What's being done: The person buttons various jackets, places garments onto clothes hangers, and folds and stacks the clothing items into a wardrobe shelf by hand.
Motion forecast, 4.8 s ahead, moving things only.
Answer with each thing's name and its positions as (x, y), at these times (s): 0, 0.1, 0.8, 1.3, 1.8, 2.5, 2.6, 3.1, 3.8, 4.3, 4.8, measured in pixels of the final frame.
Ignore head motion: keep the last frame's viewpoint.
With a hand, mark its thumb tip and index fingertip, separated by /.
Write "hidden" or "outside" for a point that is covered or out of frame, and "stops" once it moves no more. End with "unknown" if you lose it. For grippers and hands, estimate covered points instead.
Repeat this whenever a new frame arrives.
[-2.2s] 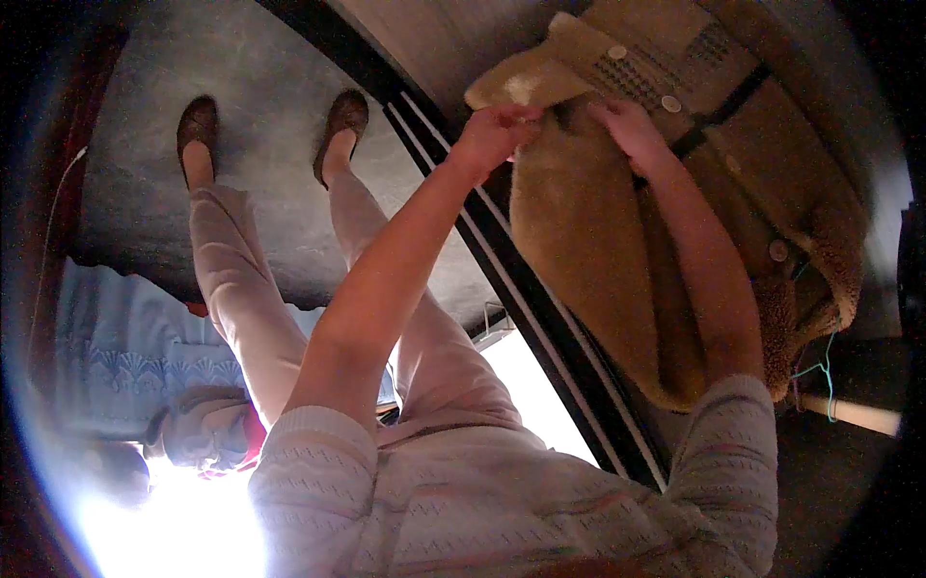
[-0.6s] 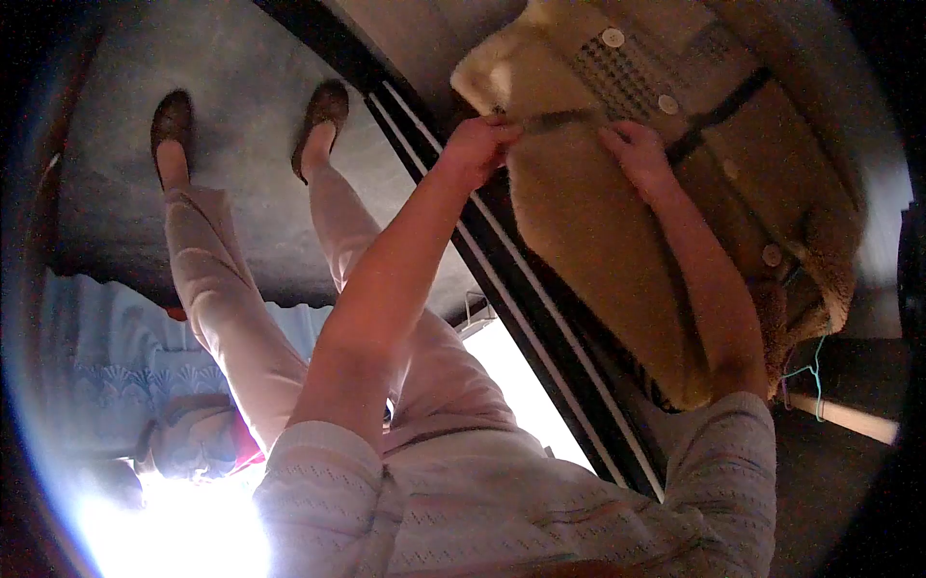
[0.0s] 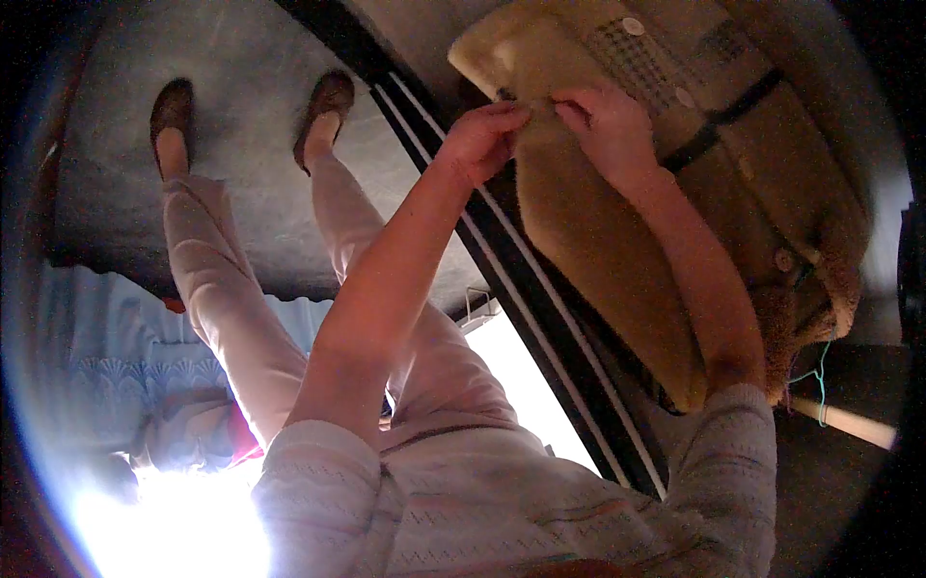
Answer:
tan fleece jacket: (680, 181) (673, 174) (673, 181) (674, 181) (651, 166) (653, 167) (650, 166) (649, 163) (647, 165) (641, 164) (546, 183)
left hand: (523, 113)/(533, 106) (520, 109)/(528, 102) (531, 115)/(529, 108) (528, 111)/(527, 106) (507, 114)/(504, 108) (506, 111)/(506, 108) (504, 111)/(505, 109) (503, 116)/(503, 110) (508, 97)/(510, 104) (499, 92)/(503, 95) (379, 89)/(400, 75)
right hand: (566, 110)/(567, 95) (550, 108)/(550, 92) (546, 108)/(554, 99) (557, 112)/(562, 99) (520, 100)/(525, 88) (532, 102)/(535, 91) (521, 104)/(526, 93) (521, 91)/(522, 88) (525, 94)/(523, 86) (515, 89)/(520, 85) (413, 70)/(412, 61)

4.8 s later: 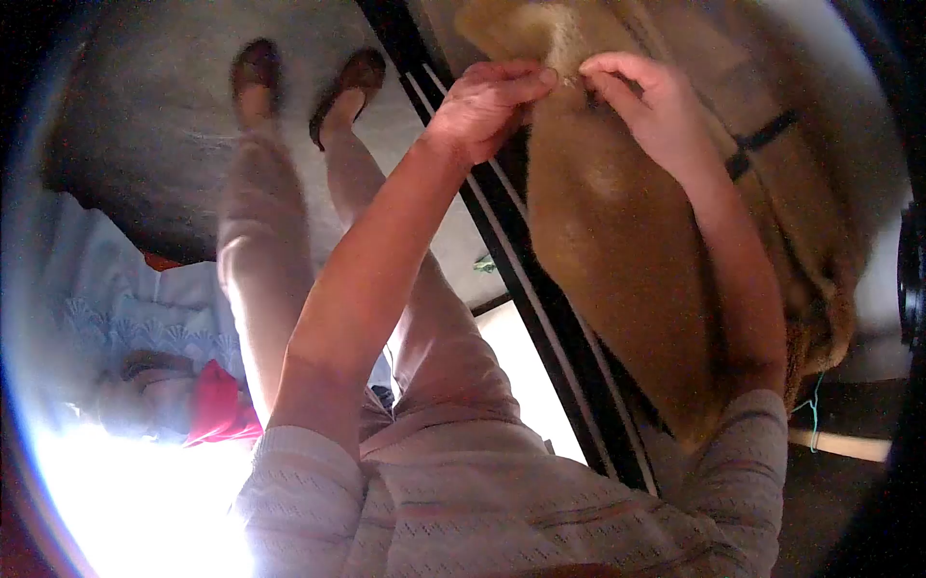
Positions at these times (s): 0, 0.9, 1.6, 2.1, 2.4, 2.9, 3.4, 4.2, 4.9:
tan fleece jacket: (673, 210) (603, 198) (596, 224) (620, 206) (622, 202) (632, 197) stops
left hand: (548, 80)/(557, 76) (472, 76)/(492, 66) (491, 108)/(510, 101) (496, 74)/(516, 68) (503, 68)/(520, 63) (518, 81)/(531, 76) (520, 79)/(531, 82) (529, 89)/(541, 87) (542, 103)/(544, 98)
right hand: (594, 77)/(589, 69) (511, 64)/(507, 59) (524, 115)/(517, 98) (541, 82)/(531, 68) (534, 79)/(534, 70) (554, 44)/(563, 41) (551, 85)/(553, 73) (557, 83)/(560, 75) (557, 76)/(559, 73)

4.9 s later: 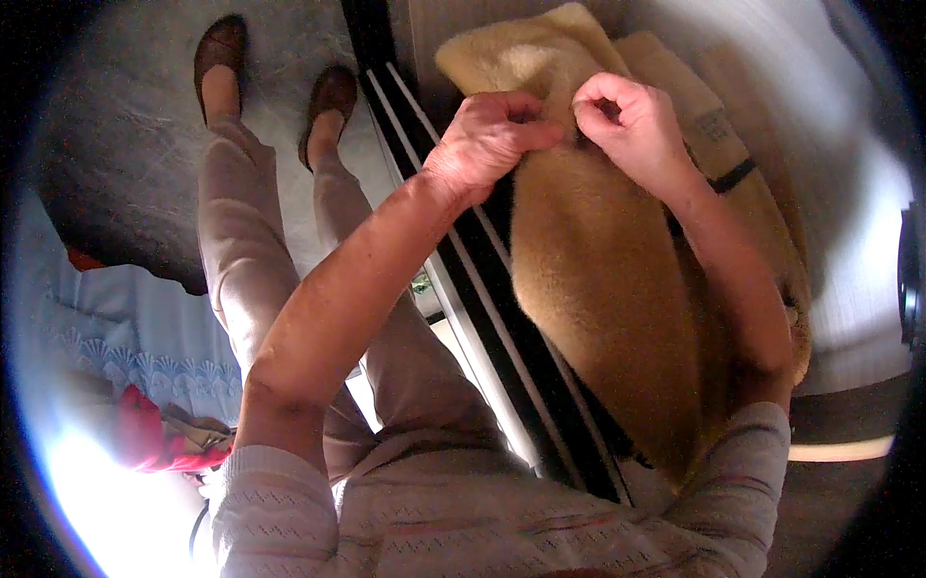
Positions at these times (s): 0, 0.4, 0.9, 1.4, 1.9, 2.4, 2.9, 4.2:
tan fleece jacket: (644, 246) (640, 243) (642, 242) (646, 247) (649, 251) (643, 273) (742, 320) (742, 320)
left hand: (562, 134)/(556, 128) (552, 132)/(553, 118) (552, 131)/(558, 111) (557, 132)/(558, 107) (551, 128)/(558, 113) (531, 132)/(534, 122) (375, 566)/(349, 447) unknown
right hand: (580, 105)/(581, 102) (600, 108)/(596, 110) (596, 106)/(594, 105) (596, 115)/(596, 107) (586, 130)/(583, 124) (568, 115)/(550, 113) (432, 413)/(402, 328) unknown

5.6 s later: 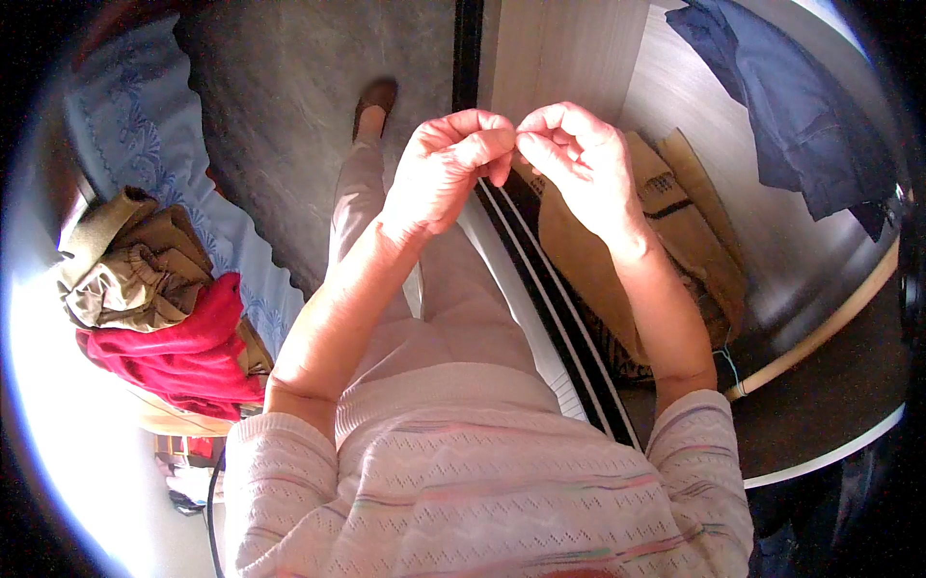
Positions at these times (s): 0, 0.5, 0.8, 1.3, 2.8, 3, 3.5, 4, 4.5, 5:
tan fleece jacket: (668, 249) (668, 249) (668, 249) (668, 249) (668, 249) (634, 258) (624, 258) (634, 255) stops
left hand: (506, 136)/(513, 140) (506, 142)/(512, 143) (500, 136)/(508, 144) (496, 139)/(507, 142) (499, 201)/(498, 206) (509, 214)/(505, 218) (497, 217)/(496, 222) (481, 210)/(479, 215) (355, 167)/(361, 173) (216, 244)/(223, 249)
right hand: (523, 141)/(522, 134) (525, 138)/(520, 140) (522, 141)/(518, 137) (524, 123)/(510, 127) (707, 236)/(714, 230) (711, 271)/(721, 264) (695, 292)/(701, 299) (711, 287)/(715, 288) (681, 222)/(682, 211) (557, 231)/(556, 205)

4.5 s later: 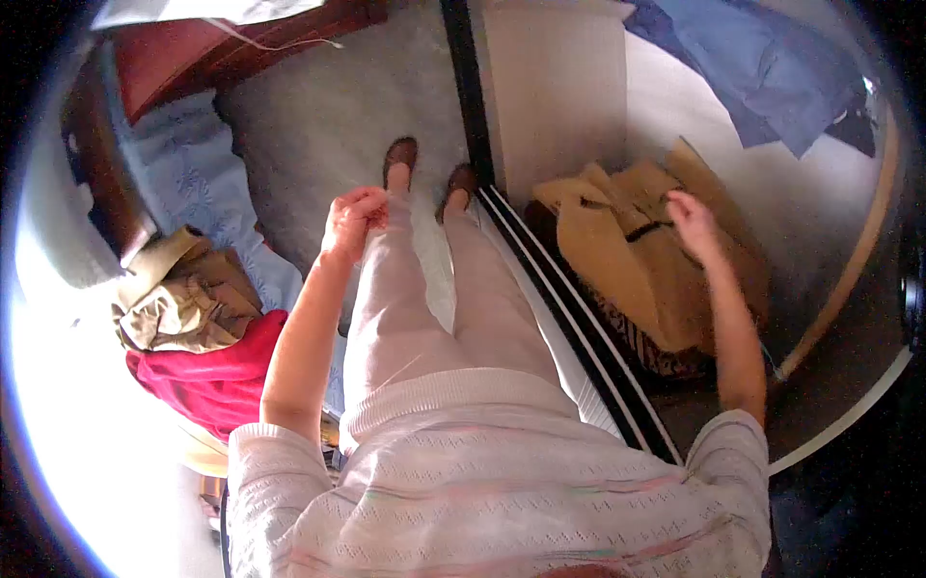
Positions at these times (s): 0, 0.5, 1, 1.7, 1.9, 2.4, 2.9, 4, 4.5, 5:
red fleece coat: (205, 379) (205, 379) (205, 379) (205, 379) (205, 379) (205, 379) (205, 379) (245, 426) (245, 445) (227, 476)
pink clothes hanger: hidden hidden hidden hidden hidden hidden hidden (240, 463) (234, 478) (198, 516)
left hand: (379, 194)/(385, 199) (273, 259)/(279, 263) (280, 367)/(284, 364) (339, 409)/(341, 407) (336, 404)/(339, 401) (334, 402)/(334, 406) (362, 406)/(361, 407) (246, 453)/(247, 446) (248, 488)/(248, 483) (237, 521)/(233, 518)
right hand: (670, 205)/(671, 196) (548, 226)/(545, 206) (501, 271)/(496, 252) (320, 359)/(316, 341) (293, 358)/(290, 341) (187, 355)/(188, 342) (153, 375)/(143, 357) (212, 458)/(212, 453) (244, 459)/(244, 454) (199, 523)/(189, 514)

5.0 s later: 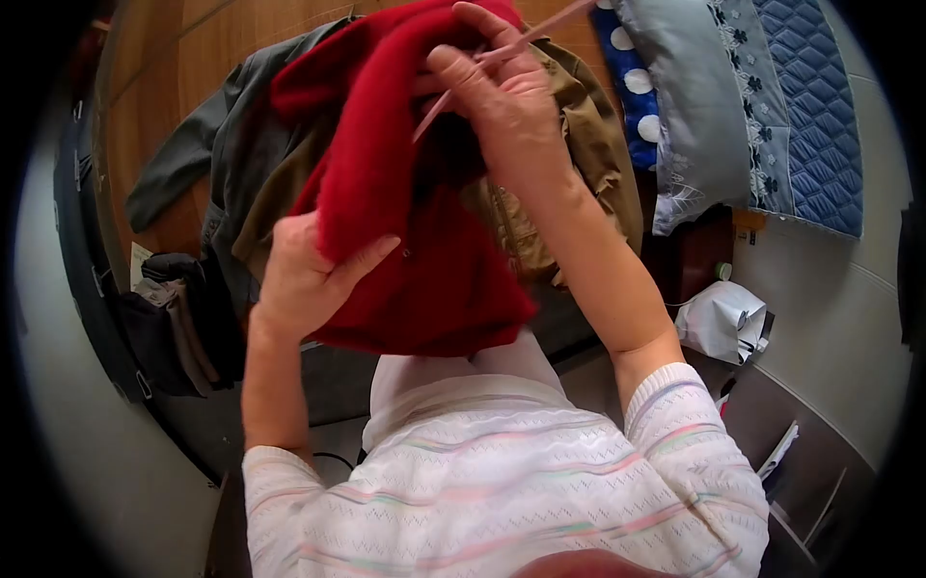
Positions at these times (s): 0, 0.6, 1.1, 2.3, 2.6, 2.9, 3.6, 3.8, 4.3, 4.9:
red fleece coat: (405, 195) (550, 143) (630, 155) (633, 271) (665, 262) (661, 261) (636, 310) (640, 309) (671, 345) (626, 250)
pink clothes hanger: (466, 79) (807, 241) (876, 234) (752, 464) (769, 463) (772, 404) (741, 454) (743, 458) (744, 264) (787, 403)
left hand: (391, 249)/(382, 223) (749, 237)/(885, 284) (820, 531)/(875, 420) (731, 518)/(822, 458) (726, 344)/(775, 294) (752, 341)/(786, 307) (697, 478)/(744, 482) (722, 460)/(749, 438) (795, 548)/(800, 554) outside
right hand: (446, 50)/(454, 17) (894, 209)/(895, 205) (877, 212)/(877, 206) (797, 462)/(786, 448) (811, 467)/(803, 448) (810, 396)/(803, 389) (773, 445)/(763, 436) (772, 451)/(764, 437) (687, 361)/(694, 330) (783, 326)/(793, 308)

